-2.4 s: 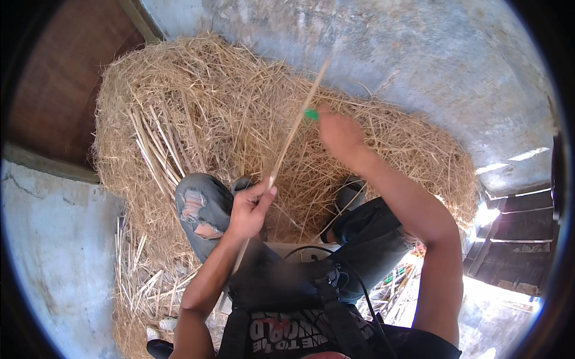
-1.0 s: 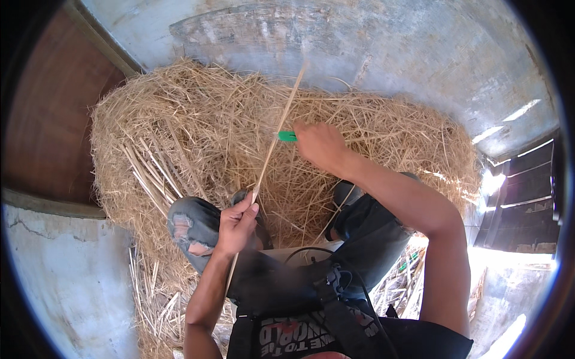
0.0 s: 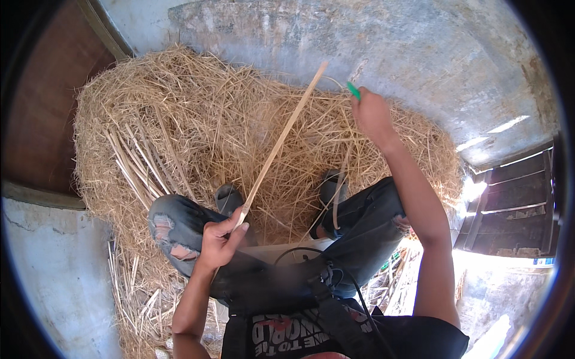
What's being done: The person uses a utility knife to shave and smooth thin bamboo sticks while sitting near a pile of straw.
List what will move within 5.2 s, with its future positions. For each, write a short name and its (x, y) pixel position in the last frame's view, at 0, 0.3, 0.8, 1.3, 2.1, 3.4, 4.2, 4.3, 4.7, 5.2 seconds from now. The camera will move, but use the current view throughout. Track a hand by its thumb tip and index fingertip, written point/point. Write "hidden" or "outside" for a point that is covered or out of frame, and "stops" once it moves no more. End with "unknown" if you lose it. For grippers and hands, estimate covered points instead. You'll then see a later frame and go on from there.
green utility knife: (358, 95) (311, 122) (380, 86) (331, 108) (343, 106) (325, 99) (319, 116) (323, 109) (373, 92) (319, 114)
right hand: (355, 100)/(360, 100) (315, 124)/(321, 121) (377, 90)/(380, 94) (335, 110)/(341, 109) (345, 111)/(350, 110) (336, 91)/(339, 93) (329, 115)/(331, 113) (332, 109)/(334, 108) (373, 94)/(377, 94) (326, 113)/(324, 107)

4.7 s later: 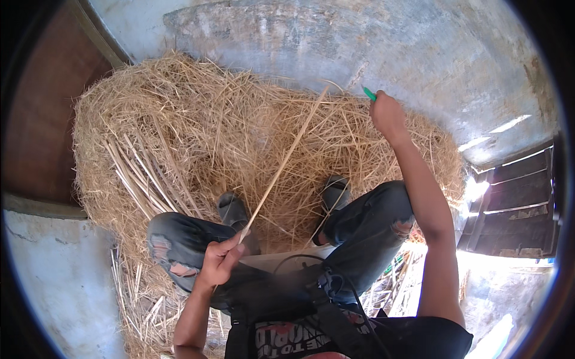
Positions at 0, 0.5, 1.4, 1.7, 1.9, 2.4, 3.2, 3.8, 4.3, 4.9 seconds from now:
thin bamboo stick: (269, 188) (265, 189) (279, 189) (280, 190) (277, 187) (281, 187) (277, 186) (267, 180) (260, 175) (256, 168)
green utility knife: (373, 97) (318, 122) (368, 101) (365, 98) (363, 104) (359, 114) (349, 123) (304, 170) (288, 190) (281, 168)
left hand: (241, 248)/(246, 231) (240, 241)/(252, 228) (243, 243)/(255, 234) (245, 243)/(257, 233) (242, 243)/(255, 232) (244, 245)/(256, 233) (242, 244)/(255, 232) (241, 235)/(252, 223) (248, 217)/(259, 207) (254, 210)/(250, 193)
right hand: (373, 99)/(377, 99) (325, 120)/(323, 114) (362, 104)/(368, 105) (352, 92)/(361, 99) (350, 90)/(351, 106) (349, 94)/(358, 120) (332, 103)/(350, 129) (283, 158)/(314, 174) (262, 182)/(294, 196) (259, 173)/(279, 182)

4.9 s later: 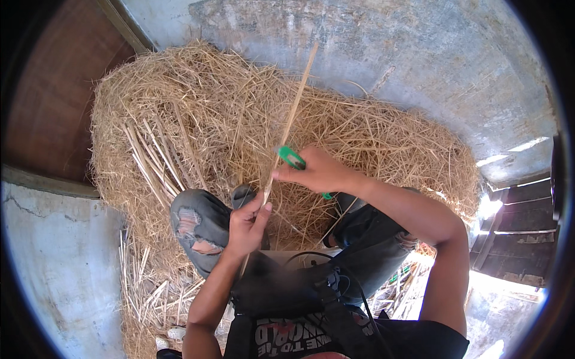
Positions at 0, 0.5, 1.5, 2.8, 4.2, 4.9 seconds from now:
thin bamboo stick: (276, 164) (258, 161) (277, 168) (247, 173) (298, 151) (294, 148)
green utility knife: (301, 167) (291, 201) (298, 182) (298, 184) (331, 139) (335, 134)
left hand: (269, 207)/(267, 188) (257, 196)/(257, 183) (267, 202)/(273, 188) (248, 195)/(252, 182) (273, 219)/(273, 202) (271, 217)/(272, 197)
right hand: (278, 170)/(298, 181) (282, 213)/(294, 207) (290, 190)/(307, 195) (282, 203)/(294, 196) (320, 143)/(338, 150) (314, 143)/(325, 150)

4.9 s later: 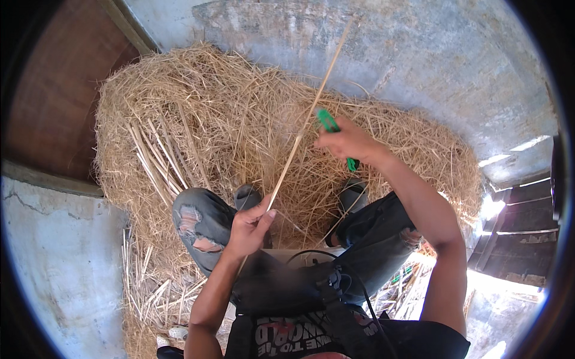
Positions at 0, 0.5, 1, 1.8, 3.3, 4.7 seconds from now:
thin bamboo stick: (296, 146) (303, 150) (258, 138) (289, 113) (326, 182) (278, 150)
green utility knife: (335, 133) (329, 126) (310, 151) (311, 135) (335, 121) (304, 142)
left hand: (273, 214)/(273, 195) (276, 215)/(275, 197) (259, 190)/(251, 173) (294, 180)/(284, 156) (309, 238)/(296, 210) (271, 209)/(267, 189)
right hand: (315, 141)/(326, 148) (309, 130)/(326, 137) (289, 172)/(305, 168) (286, 141)/(289, 136) (337, 128)/(331, 120) (310, 146)/(316, 148)

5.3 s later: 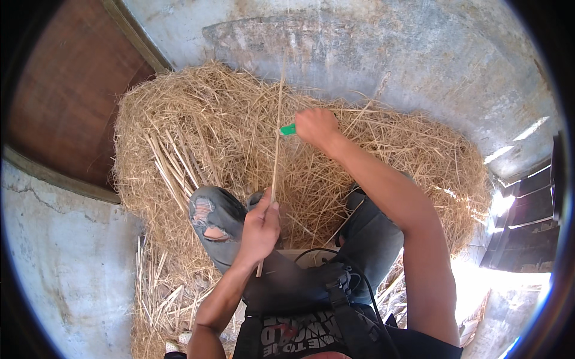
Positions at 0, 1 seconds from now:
green utility knife: (294, 129) (285, 138)
left hand: (277, 206)/(273, 186) (265, 190)/(271, 180)
right hand: (302, 124)/(308, 127) (294, 142)/(298, 143)

